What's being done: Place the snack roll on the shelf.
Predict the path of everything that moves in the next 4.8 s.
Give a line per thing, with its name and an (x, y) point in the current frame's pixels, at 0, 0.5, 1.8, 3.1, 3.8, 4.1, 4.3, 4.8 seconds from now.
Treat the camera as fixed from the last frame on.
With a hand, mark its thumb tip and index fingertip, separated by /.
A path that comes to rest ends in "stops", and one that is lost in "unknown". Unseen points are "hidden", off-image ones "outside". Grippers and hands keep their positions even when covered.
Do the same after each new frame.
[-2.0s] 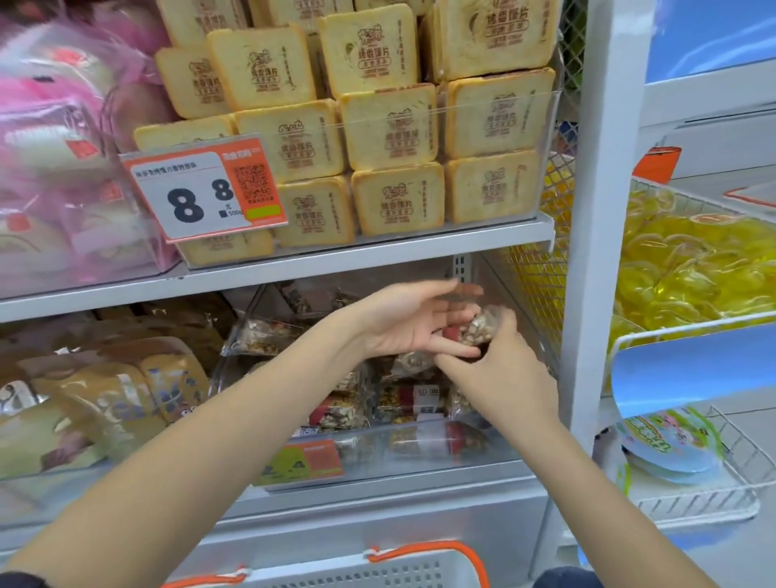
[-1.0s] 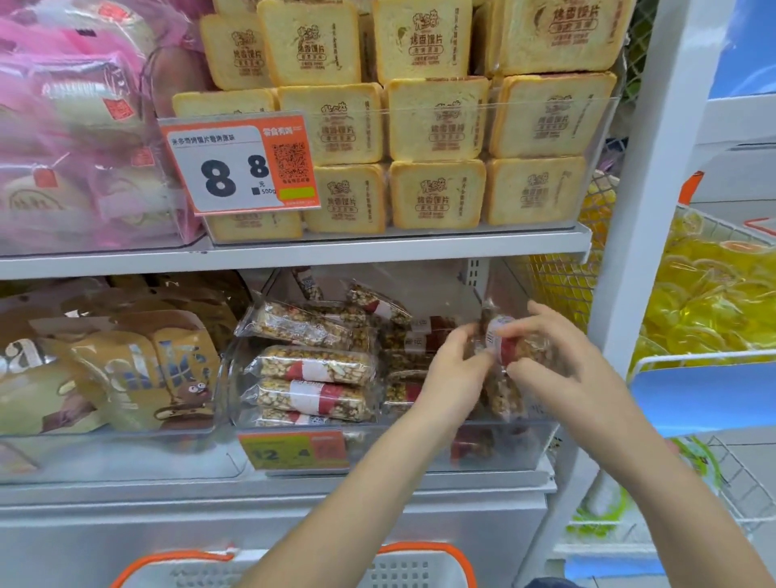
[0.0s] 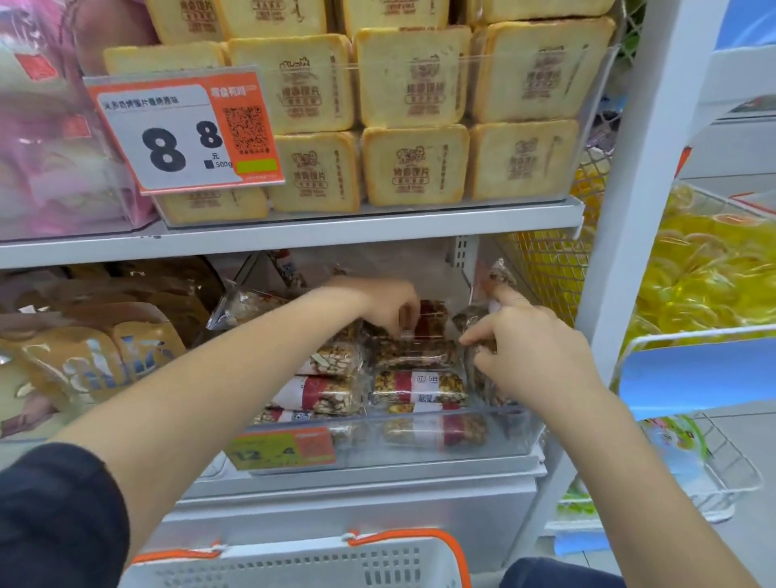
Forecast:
nut snack roll with red and white label: (497, 295) (506, 296) (505, 299) (504, 303) (507, 304) (506, 303) (507, 304) (513, 298)
nut snack roll with red and white label: (418, 387) (418, 387) (428, 392) (422, 365) (426, 380) (446, 378) (446, 378) (433, 393)
nut snack roll with red and white label: (418, 320) (440, 327) (428, 337) stops
left hand: (397, 337)/(410, 326) (407, 342)/(416, 317) (440, 402)/(440, 372) (417, 373)/(419, 339) (441, 393)/(426, 357) (435, 439)/(430, 408) (424, 431)/(415, 399) (408, 394)/(403, 387)
right hand: (482, 339)/(450, 332) (484, 340)/(453, 331) (483, 341)/(453, 335) (482, 343)/(454, 336) (486, 345)/(456, 337) (484, 344)/(456, 337) (484, 344)/(456, 335) (516, 336)/(479, 329)

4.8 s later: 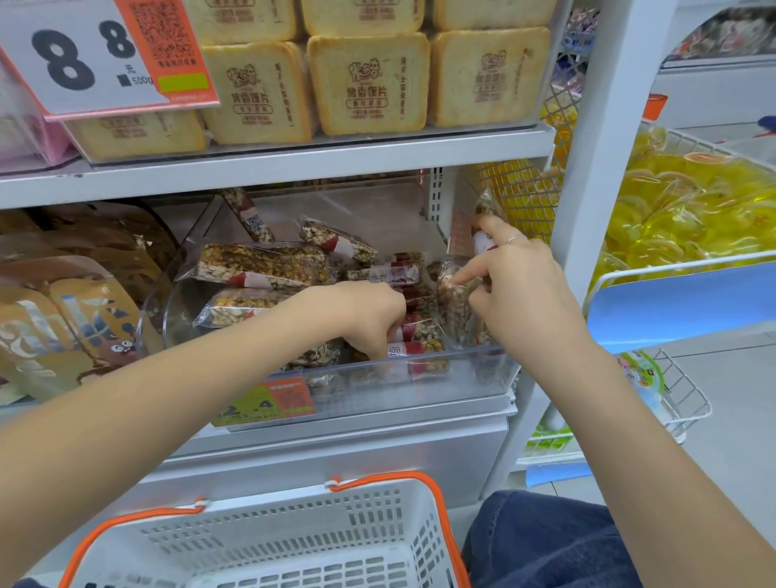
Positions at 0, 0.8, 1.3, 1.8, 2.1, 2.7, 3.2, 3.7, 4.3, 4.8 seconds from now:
nut snack roll with red and white label: (386, 275) (403, 271) (390, 284) stops
nut snack roll with red and white label: (338, 242) (338, 242) (338, 242) (350, 239) (377, 225) (397, 248) (395, 256) (396, 267) (391, 235) (405, 245)
left hand: (382, 344)/(377, 338) (405, 278)/(404, 260) (375, 295)/(391, 270) (342, 260)/(345, 240) (371, 249)/(372, 214) (373, 278)/(383, 245) (377, 238)/(368, 244) (392, 242)/(388, 248) (387, 254)/(382, 235) (409, 273)/(425, 230)
right hand: (488, 278)/(451, 274) (481, 280)/(452, 280) (484, 280)/(451, 279) (478, 281)/(447, 280) (478, 281)/(445, 280) (474, 278)/(441, 278) (471, 287)/(436, 283) stops

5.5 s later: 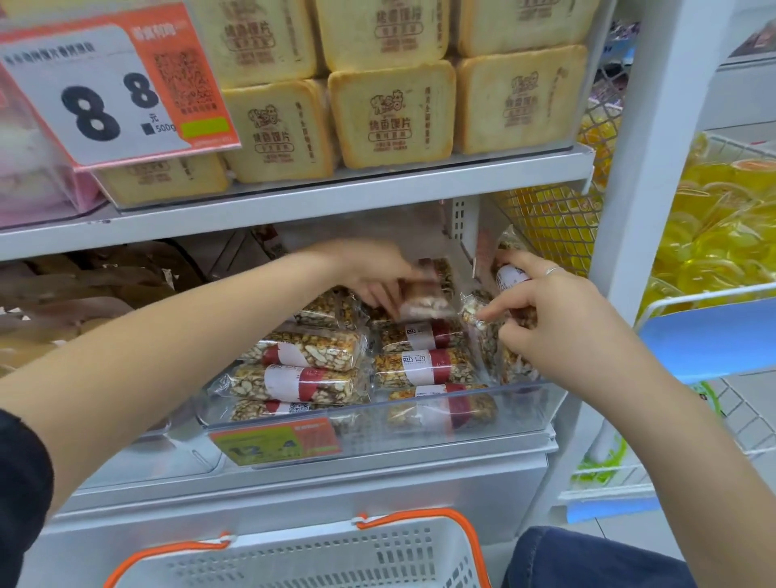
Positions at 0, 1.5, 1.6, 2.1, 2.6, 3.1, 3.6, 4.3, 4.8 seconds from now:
nut snack roll with red and white label: (512, 276) (518, 271) (520, 271) (518, 278) (519, 281) (540, 268) (541, 272) (537, 274) (534, 278)
nut snack roll with red and white label: (422, 286) (419, 268) stops
nut snack roll with red and white label: (478, 321) (477, 315) (467, 306) (414, 314) (428, 324) (412, 318) stops
nut snack roll with red and white label: (515, 361) (515, 361) (515, 361) (515, 361) (515, 361) (519, 347) (439, 349) (424, 340) (447, 322)
left hand: (425, 282)/(419, 295) (491, 343)/(483, 307) (473, 333)/(469, 297) (361, 287)/(417, 276) (417, 344)/(430, 306) (551, 380)/(532, 345) (418, 338)/(411, 326) (413, 309)/(406, 325) (451, 353)/(439, 300)
right hand: (507, 318)/(470, 316) (503, 312)/(477, 298) (507, 309)/(481, 277) (512, 314)/(484, 283) (511, 313)/(482, 284) (520, 289)/(497, 257) (517, 298)/(501, 272) (515, 300)/(496, 278) (514, 307)/(495, 285)

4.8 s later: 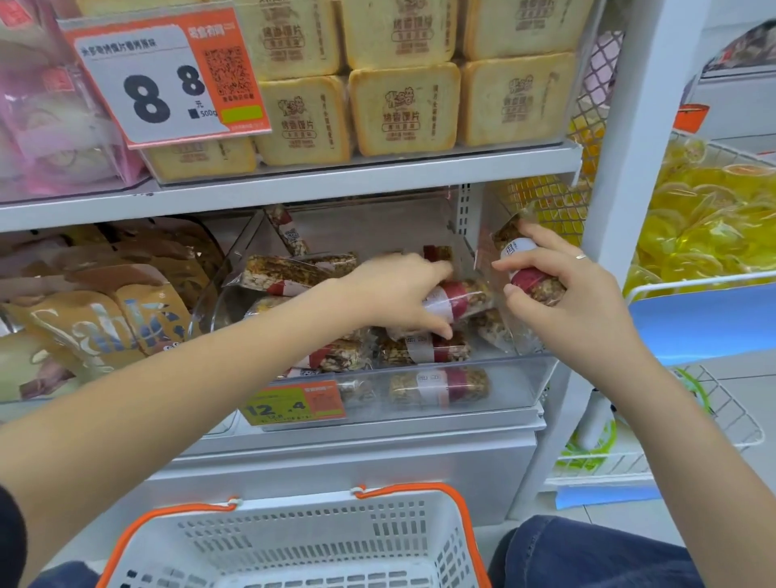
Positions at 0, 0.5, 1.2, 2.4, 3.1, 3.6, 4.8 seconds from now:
nut snack roll with red and white label: (527, 263) (506, 266) (427, 348) (424, 359) stops
nut snack roll with red and white label: (446, 303) (423, 328) stops
nut snack roll with red and white label: (493, 330) (493, 330) (493, 330) (493, 330) (493, 330) (501, 328) (417, 327)
left hand: (449, 331)/(440, 284) (470, 271)/(462, 279) (318, 399)/(332, 374) (248, 395)/(270, 380) (232, 389)/(273, 374) (229, 395)/(269, 375) (242, 431)/(278, 385)
right hand: (508, 287)/(490, 266) (475, 287)/(527, 208) (451, 355)/(435, 333) (453, 275)/(450, 256) (488, 302)/(482, 273) (483, 311)/(484, 293) (427, 354)/(422, 319)

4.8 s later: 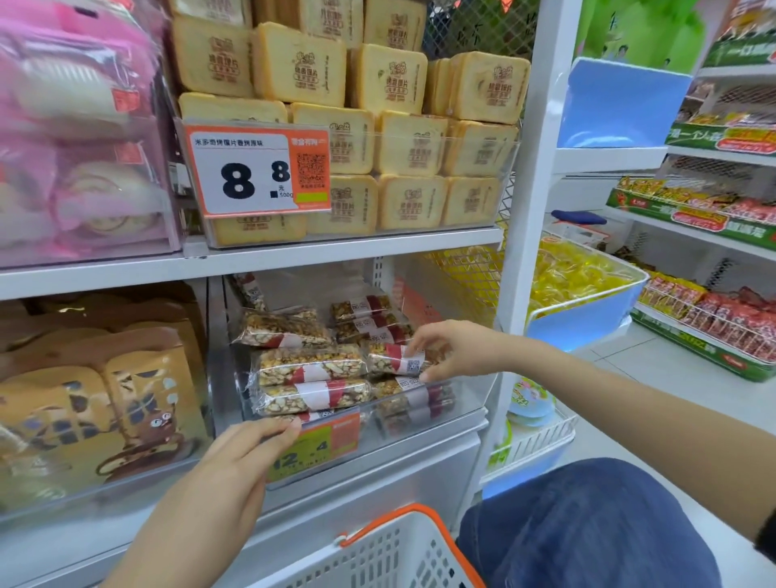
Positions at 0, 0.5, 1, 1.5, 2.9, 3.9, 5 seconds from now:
nut snack roll with red and white label: (398, 360) (413, 282) (403, 303) (403, 316) hidden hidden hidden
nut snack roll with red and white label: (281, 331) (281, 331) (281, 331) (281, 331) (281, 331) (413, 354) (394, 346)
left hand: (257, 492)/(304, 429) (260, 496)/(307, 429) (264, 494)/(307, 422) (264, 473)/(306, 420) (272, 478)/(306, 429) (265, 507)/(302, 434) (265, 494)/(301, 433)
right hand: (419, 377)/(406, 352) (417, 295)/(417, 281) (437, 314)/(406, 291) (422, 317)/(396, 306) (383, 324)/(365, 308) (407, 340)/(403, 330) (460, 368)/(442, 382)

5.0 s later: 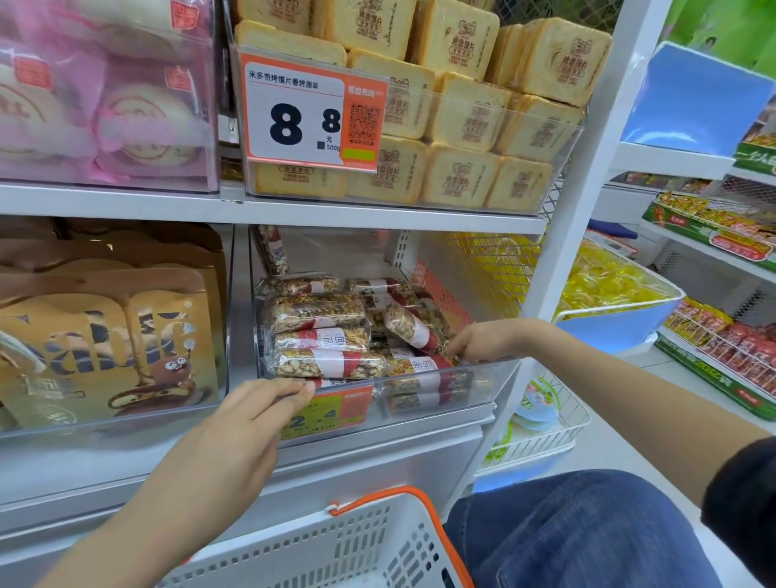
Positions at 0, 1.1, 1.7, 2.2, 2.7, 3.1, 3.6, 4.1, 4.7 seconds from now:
nut snack roll with red and white label: (411, 327) hidden (409, 303) (432, 295) (430, 295) stops
nut snack roll with red and white label: (316, 313) (319, 284) (301, 289) stops
nut snack roll with red and white label: (329, 364) (329, 364) (329, 364) (329, 364) (329, 364) (341, 306) (314, 357) (449, 306) (466, 337)
left hand: (269, 452)/(312, 397) (272, 450)/(313, 398) (265, 458)/(310, 396) (277, 437)/(314, 393) (270, 463)/(312, 399) (266, 469)/(307, 399) (265, 464)/(307, 397) (264, 461)/(307, 397) (263, 458)/(308, 392)
right hand: (475, 359)/(455, 370) (333, 298)/(335, 274) (409, 306)/(407, 295) (437, 299)/(425, 292) (352, 318)/(339, 309) (349, 335)/(349, 289) (318, 367)/(295, 332) (445, 323)/(452, 278) (466, 302)/(461, 294)

